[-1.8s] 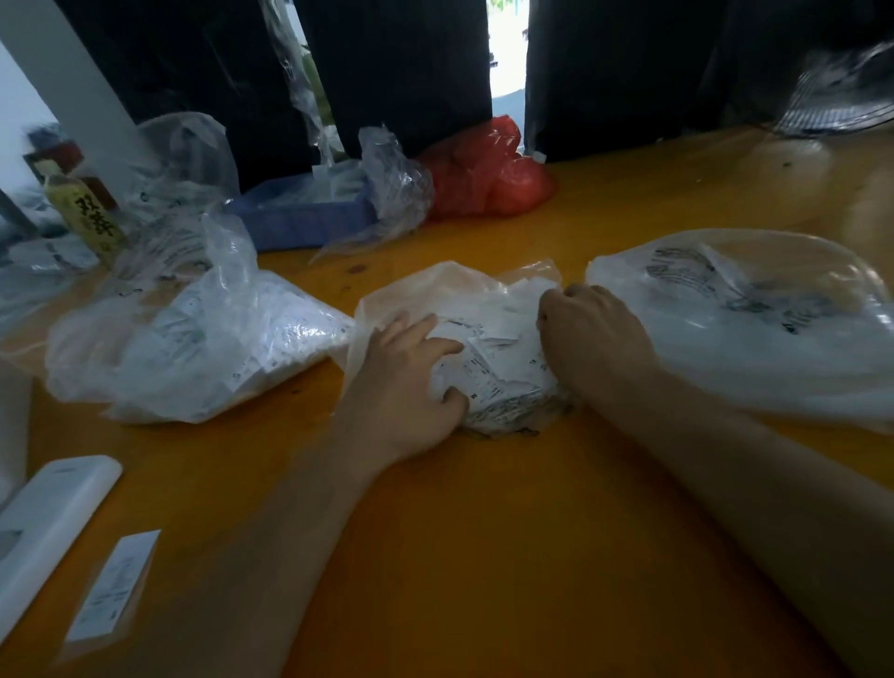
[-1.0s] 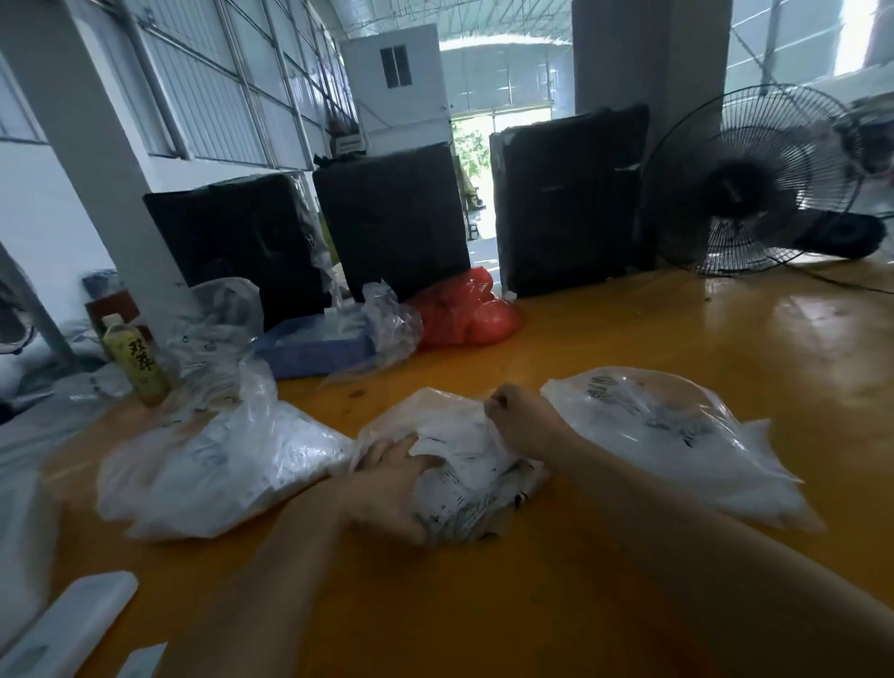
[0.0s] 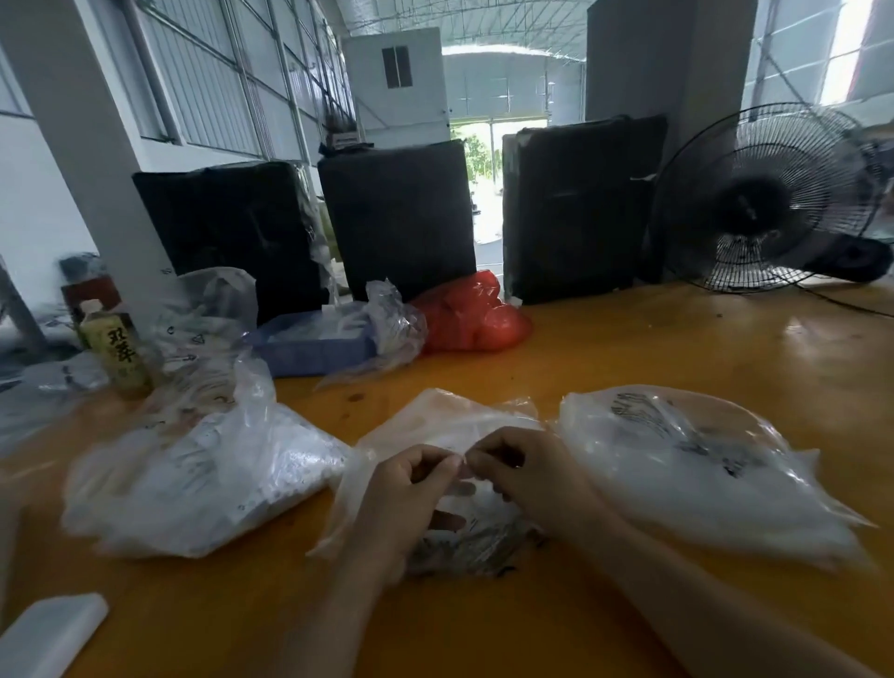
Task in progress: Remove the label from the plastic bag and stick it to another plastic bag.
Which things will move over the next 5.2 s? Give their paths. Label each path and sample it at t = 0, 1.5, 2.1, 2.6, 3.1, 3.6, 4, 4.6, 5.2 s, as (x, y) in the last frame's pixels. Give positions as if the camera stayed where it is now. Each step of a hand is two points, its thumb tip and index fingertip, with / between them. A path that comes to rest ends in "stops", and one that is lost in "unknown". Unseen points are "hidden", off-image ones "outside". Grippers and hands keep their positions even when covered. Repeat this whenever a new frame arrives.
small clear plastic sleeve: (461, 466) (440, 455) (443, 455) (448, 458) (456, 456) (458, 458) (458, 458) (456, 457) (451, 463)
white printed label: hidden (486, 428) (498, 426) (507, 430) (492, 424) (489, 429) (485, 436) (486, 435) (475, 452)
left hand: (453, 454)/(463, 460) (437, 444)/(448, 445) (438, 450)/(445, 447) (447, 455)/(451, 451) (462, 453)/(462, 443) (461, 456)/(468, 450) (468, 464)/(472, 454) (461, 468)/(465, 453) (460, 458)/(458, 451)
right hand: (472, 453)/(471, 461) (504, 427)/(503, 415) (497, 427)/(501, 422) (516, 416)/(513, 425) (501, 424)/(501, 413) (501, 429)/(501, 408) (496, 439)/(497, 413) (500, 434)/(501, 409) (493, 447)/(488, 424)

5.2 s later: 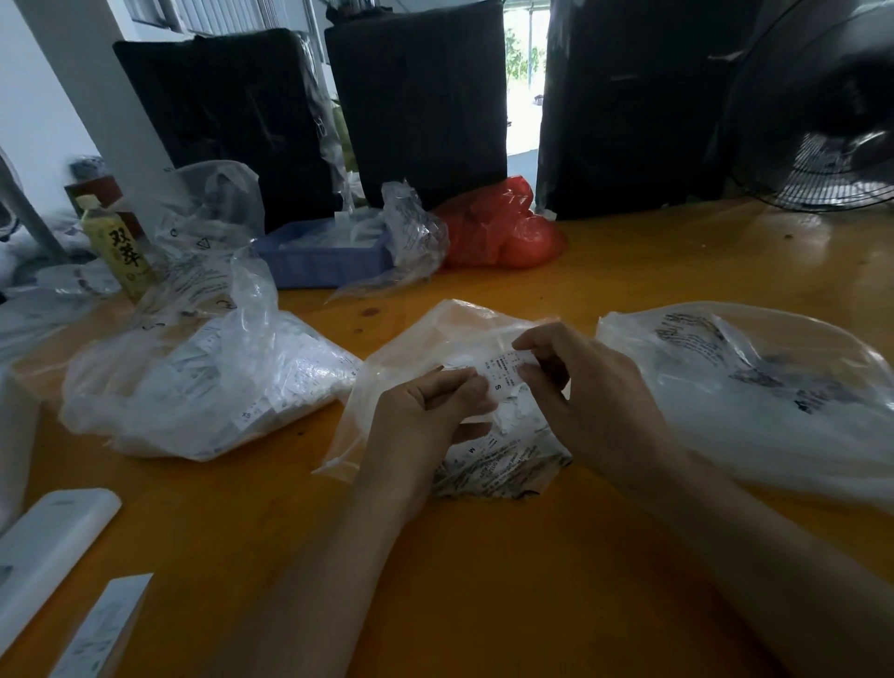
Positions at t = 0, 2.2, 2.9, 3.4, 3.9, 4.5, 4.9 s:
small clear plastic sleeve: hidden hidden (498, 371) (494, 384) (443, 367) (455, 383) (458, 377)

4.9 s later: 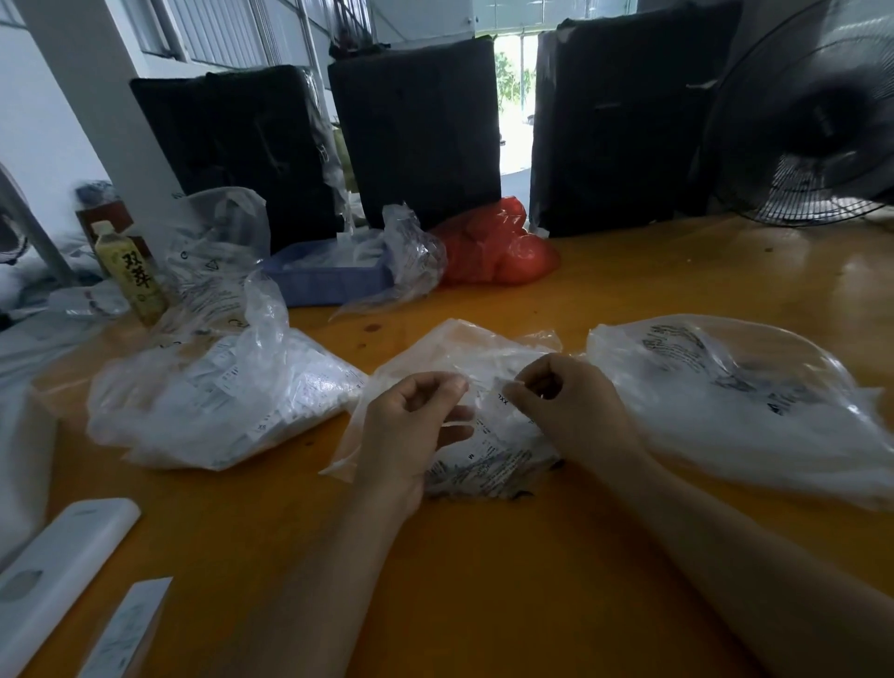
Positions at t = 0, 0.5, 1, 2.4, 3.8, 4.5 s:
small clear plastic sleeve: (458, 387) (461, 388) (464, 385) (474, 382) (481, 396) (484, 395)
white printed label: (508, 391) (528, 363) (540, 349) (525, 360) (508, 393) (501, 387)
left hand: (460, 382)/(461, 380) (463, 392)/(461, 377) (464, 384)/(467, 376) (492, 383)/(475, 366) (485, 395)/(483, 378) (488, 400)/(485, 374)
right hand: (503, 383)/(518, 390) (539, 351)/(537, 359) (555, 337)/(549, 331) (527, 358)/(520, 334) (500, 401)/(496, 373) (506, 382)/(504, 362)

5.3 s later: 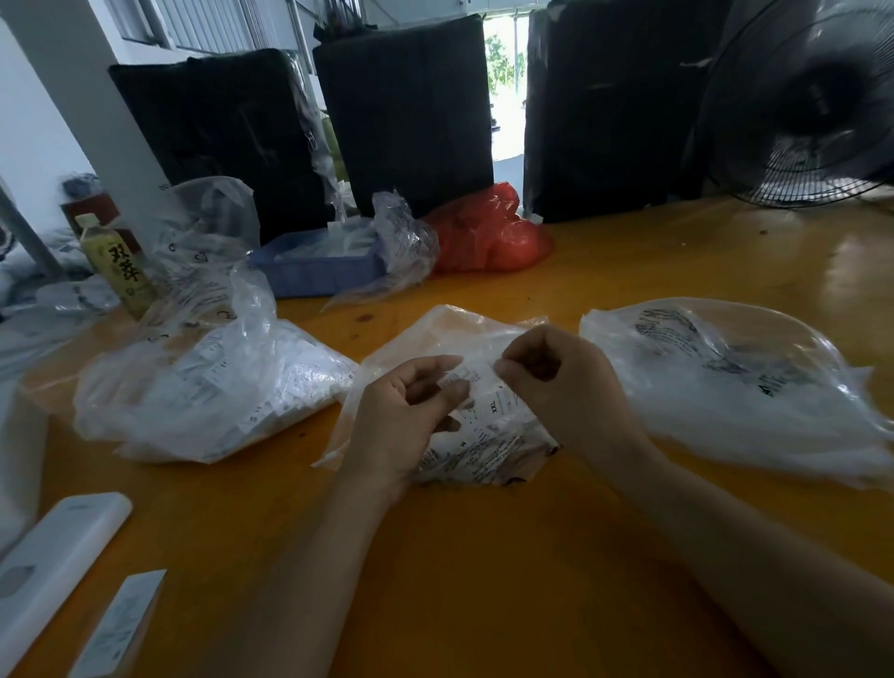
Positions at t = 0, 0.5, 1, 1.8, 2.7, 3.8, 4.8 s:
small clear plastic sleeve: (460, 379) (188, 363) hidden hidden hidden hidden hidden
white printed label: (462, 379) (191, 363) hidden hidden hidden hidden hidden
small clear plastic sleeve: hidden hidden hidden (481, 358) (454, 362) (462, 373) (458, 380)
white printed label: hidden hidden hidden hidden (501, 342) (487, 370) (492, 376)
left hand: (469, 379)/(457, 353) (190, 371)/(181, 353) (222, 344)/(207, 338) (456, 365)/(460, 361) (445, 366)/(450, 358) (451, 366)/(454, 364) (456, 367)/(464, 365)
right hand: (498, 361)/(506, 359) (666, 369)/(652, 383) (645, 341)/(623, 319) (509, 352)/(507, 335) (525, 337)/(524, 330) (510, 359)/(506, 349) (502, 363)/(504, 364)

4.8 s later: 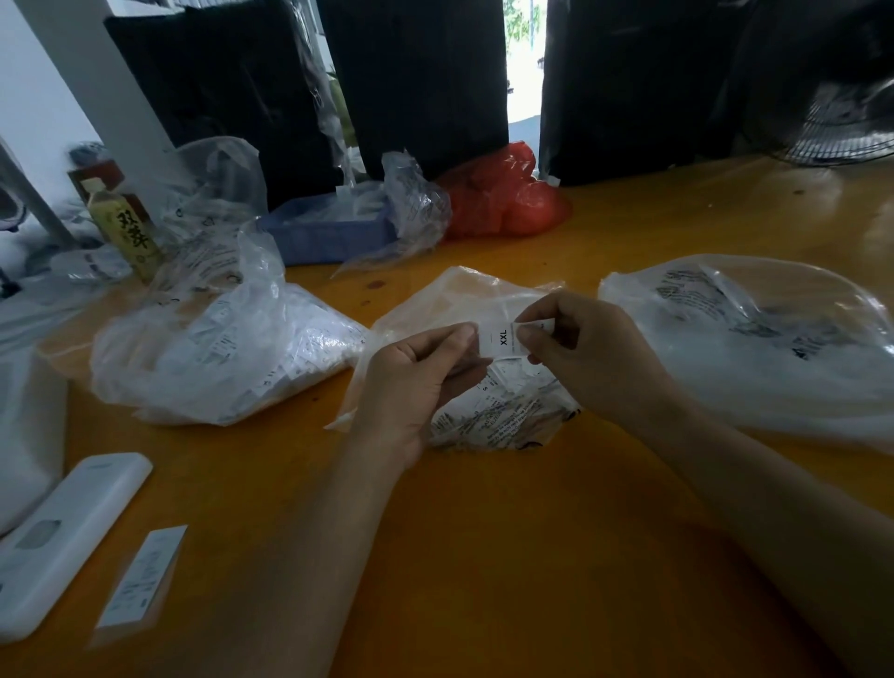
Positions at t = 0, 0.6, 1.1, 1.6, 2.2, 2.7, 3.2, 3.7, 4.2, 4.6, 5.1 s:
small clear plastic sleeve: (474, 343) (473, 349) (476, 342) (480, 350) (383, 285) hidden hidden hidden hidden hidden hidden
white printed label: (508, 338) (506, 343) (491, 338) (483, 350) (388, 282) hidden hidden hidden hidden hidden hidden
small clear plastic sleeve: hidden hidden hidden hidden hidden hidden hidden (504, 339) (490, 337) (487, 340) (452, 314)
left hand: (472, 329)/(479, 327) (473, 328)/(479, 328) (476, 333)/(479, 324) (483, 327)/(487, 320) (371, 296)/(370, 261) unknown
right hand: (520, 326)/(522, 326) (514, 334)/(519, 332) (519, 329)/(519, 326) (500, 343)/(505, 334) (574, 292)/(572, 297) unknown

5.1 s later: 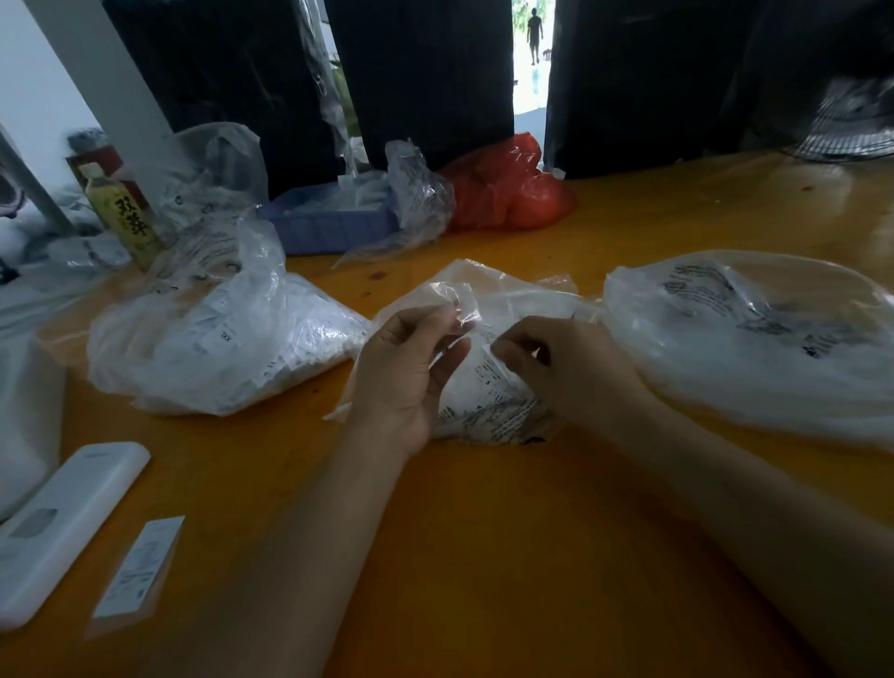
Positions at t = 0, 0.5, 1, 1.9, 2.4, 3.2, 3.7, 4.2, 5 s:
small clear plastic sleeve: (455, 306) (463, 324) (471, 331) (490, 339) (491, 345) (469, 310) hidden hidden hidden
white printed label: hidden hidden (539, 315) (525, 319) (512, 340) (470, 308) hidden hidden hidden
left hand: (459, 312)/(453, 313) (461, 313)/(465, 313) (467, 322)/(476, 325) (501, 334)/(497, 328) (498, 341)/(500, 329) (465, 317)/(457, 290) unknown
right hand: (495, 342)/(495, 349) (497, 367)/(507, 367) (551, 297)/(559, 300) (535, 312)/(524, 303) (516, 326)/(521, 282) (536, 300)/(548, 299) unknown

